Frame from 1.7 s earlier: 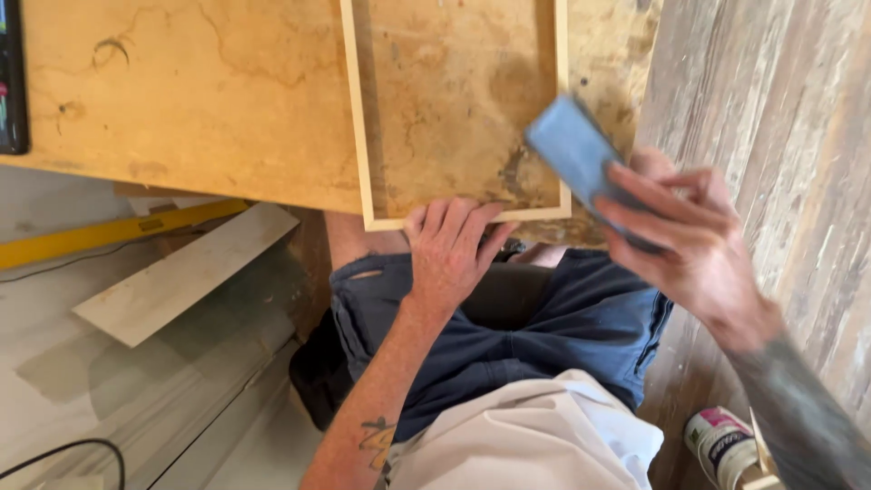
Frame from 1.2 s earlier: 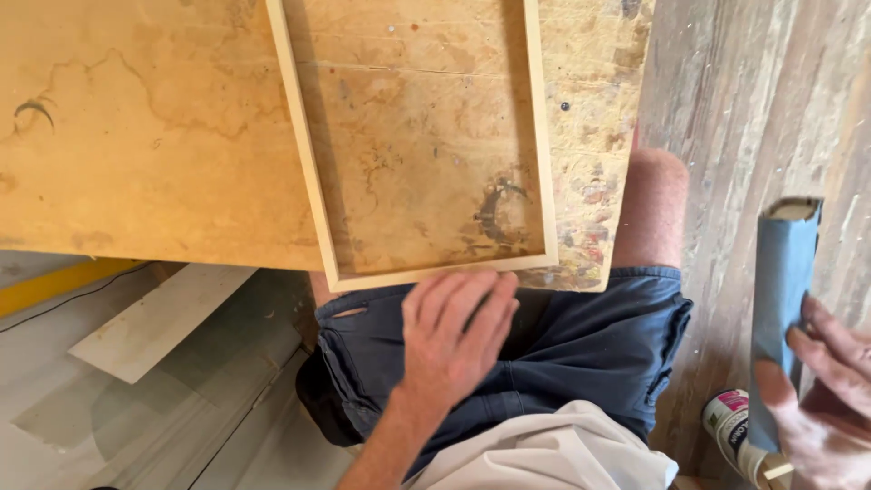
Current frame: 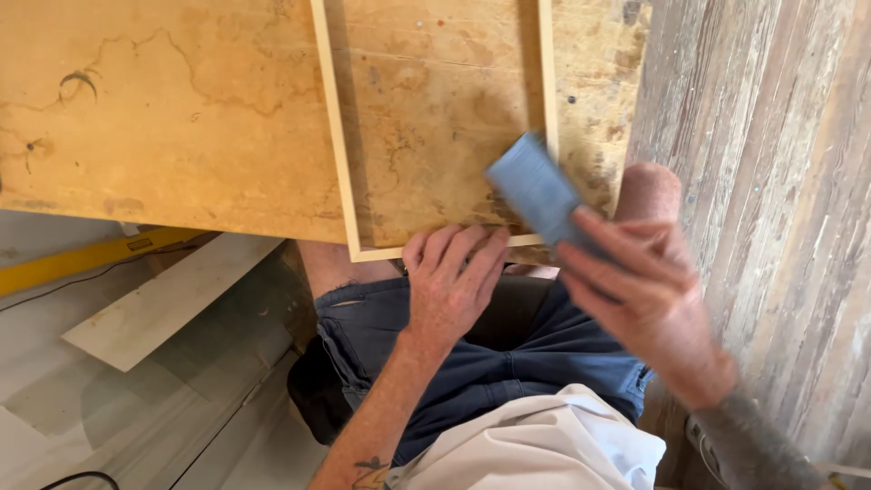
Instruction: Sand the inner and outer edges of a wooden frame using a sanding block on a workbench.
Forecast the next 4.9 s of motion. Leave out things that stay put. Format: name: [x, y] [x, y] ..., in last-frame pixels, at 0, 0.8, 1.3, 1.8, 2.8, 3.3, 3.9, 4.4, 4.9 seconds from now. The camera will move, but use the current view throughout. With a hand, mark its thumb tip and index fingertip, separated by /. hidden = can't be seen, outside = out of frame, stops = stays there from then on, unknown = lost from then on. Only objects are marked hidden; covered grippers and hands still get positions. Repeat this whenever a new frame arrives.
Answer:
blue sanding block: [555, 215] [538, 216] [567, 169] [569, 228] [556, 175] [585, 231] [588, 199] [562, 230] [545, 210]
left hand: [505, 241]/[506, 232] [507, 243]/[491, 251] [506, 243]/[489, 255] [505, 243]/[485, 258] [506, 243]/[486, 259] [507, 242]/[487, 258] [504, 243]/[487, 258] stops
right hand: [558, 270]/[555, 241] [609, 228]/[610, 229] [601, 233]/[578, 214] [574, 272]/[568, 252] [561, 248]/[567, 221] [592, 282]/[581, 260] [600, 271]/[593, 237] [588, 269]/[573, 248] [576, 257]/[566, 234]

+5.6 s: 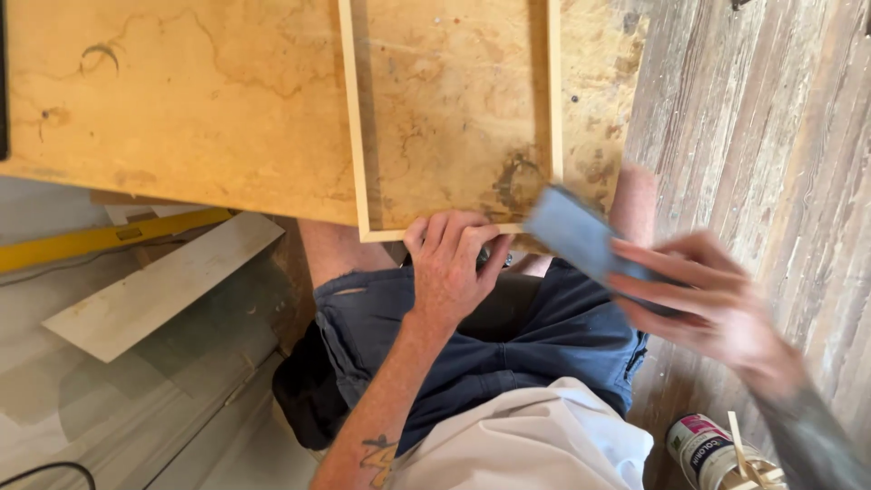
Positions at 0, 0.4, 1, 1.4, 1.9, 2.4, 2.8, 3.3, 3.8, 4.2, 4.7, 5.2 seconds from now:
rectangular light wooden frame: [455, 68] [457, 74] [461, 40] [446, 51] [460, 56] [459, 68] [454, 65] [453, 68] [452, 71] [452, 66] [453, 67] [450, 56]
blue sanding block: [602, 253] [739, 314] [746, 294] [584, 138] outside outside [574, 130] [571, 126] [568, 125] outside outside outside
left hand: [509, 226]/[496, 230] [527, 232]/[559, 218] [493, 131]/[493, 105] outside outside outside outside outside outside outside outside outside
right hand: [625, 304]/[620, 279] [743, 350]/[764, 322] [771, 327]/[713, 263] [570, 185]/[582, 134] outside [559, 50]/outside [546, 169]/[558, 100] [546, 161]/[551, 96] [545, 157]/[552, 90] [556, 32]/outside [566, 29]/outside outside

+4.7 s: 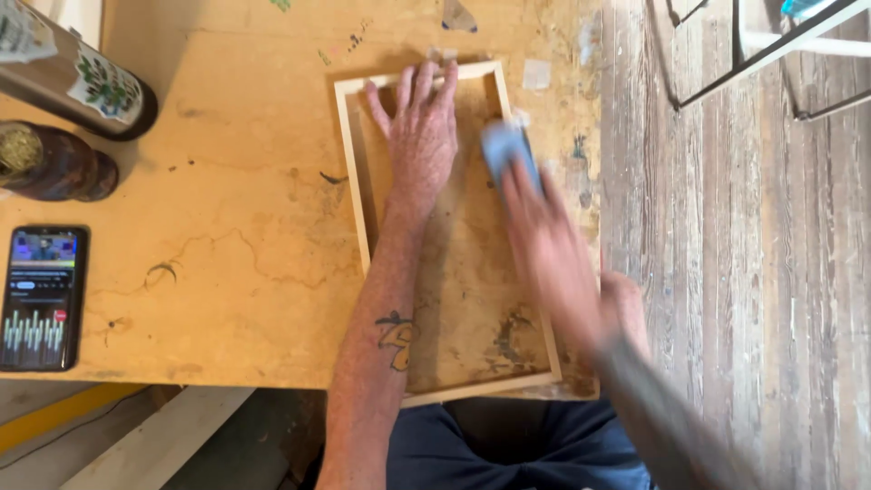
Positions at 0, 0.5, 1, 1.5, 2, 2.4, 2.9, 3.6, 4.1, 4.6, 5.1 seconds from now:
rectangular light wooden frame: [445, 229] [442, 222] [441, 216] [450, 224] [439, 217] [439, 214] [441, 219] [437, 220] [401, 223] [400, 239] [394, 234]
blue sanding block: [521, 177] [518, 146] [521, 142] [548, 307] [542, 236] [515, 107] [524, 125] [529, 191] [679, 384] [582, 225] [579, 265]
left hand: [448, 103]/[449, 58] [440, 105]/[449, 56] [438, 107]/[448, 58] [447, 106]/[449, 57] [432, 110]/[447, 58] [435, 106]/[446, 57] [437, 107]/[447, 59] [433, 103]/[448, 59] [299, 90]/[307, 88] [486, 177]/[505, 145] [480, 178]/[510, 149]
right hand: [533, 221]/[503, 168] [522, 183]/[501, 137] [516, 175]/[505, 130] [536, 337]/[531, 288] [536, 276]/[525, 223] [527, 148]/[496, 106] [526, 167]/[505, 124] [534, 224]/[515, 183] [661, 422]/[673, 375] [574, 264]/[567, 220] [571, 296]/[565, 253]

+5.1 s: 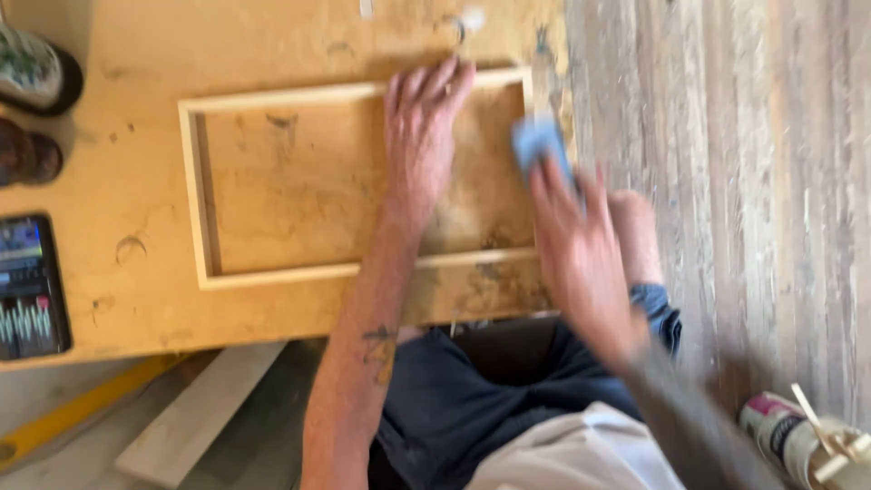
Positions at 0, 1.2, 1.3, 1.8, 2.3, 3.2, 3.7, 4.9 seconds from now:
blue sanding block: [551, 177] [558, 149] [558, 232] [557, 140] [556, 229] [559, 209] [550, 171] [559, 216]
right hand: [547, 212]/[534, 166] [548, 197]/[535, 155] [556, 248]/[536, 202] [545, 187]/[532, 144] [544, 247]/[531, 204] [553, 231]/[541, 185] [544, 209]/[536, 167] [551, 237]/[535, 197]

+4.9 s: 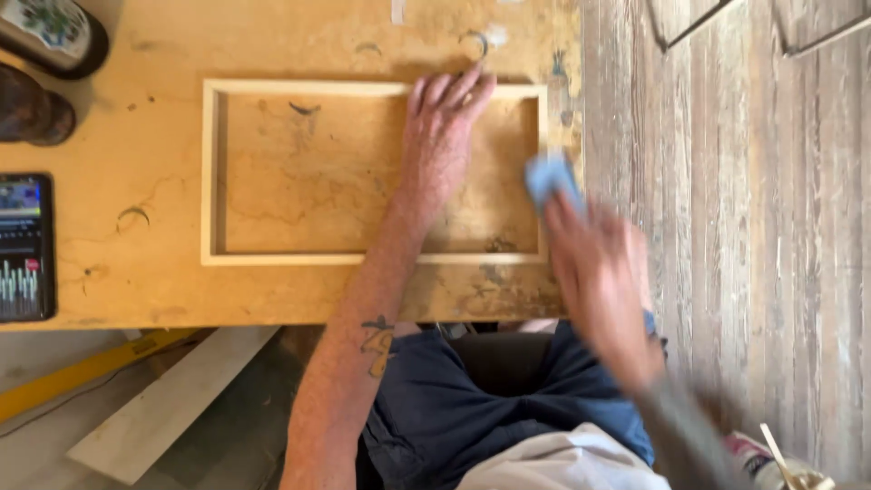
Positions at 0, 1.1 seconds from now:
blue sanding block: [566, 212] [562, 177]
right hand: [557, 232]/[544, 193] [559, 212]/[546, 176]

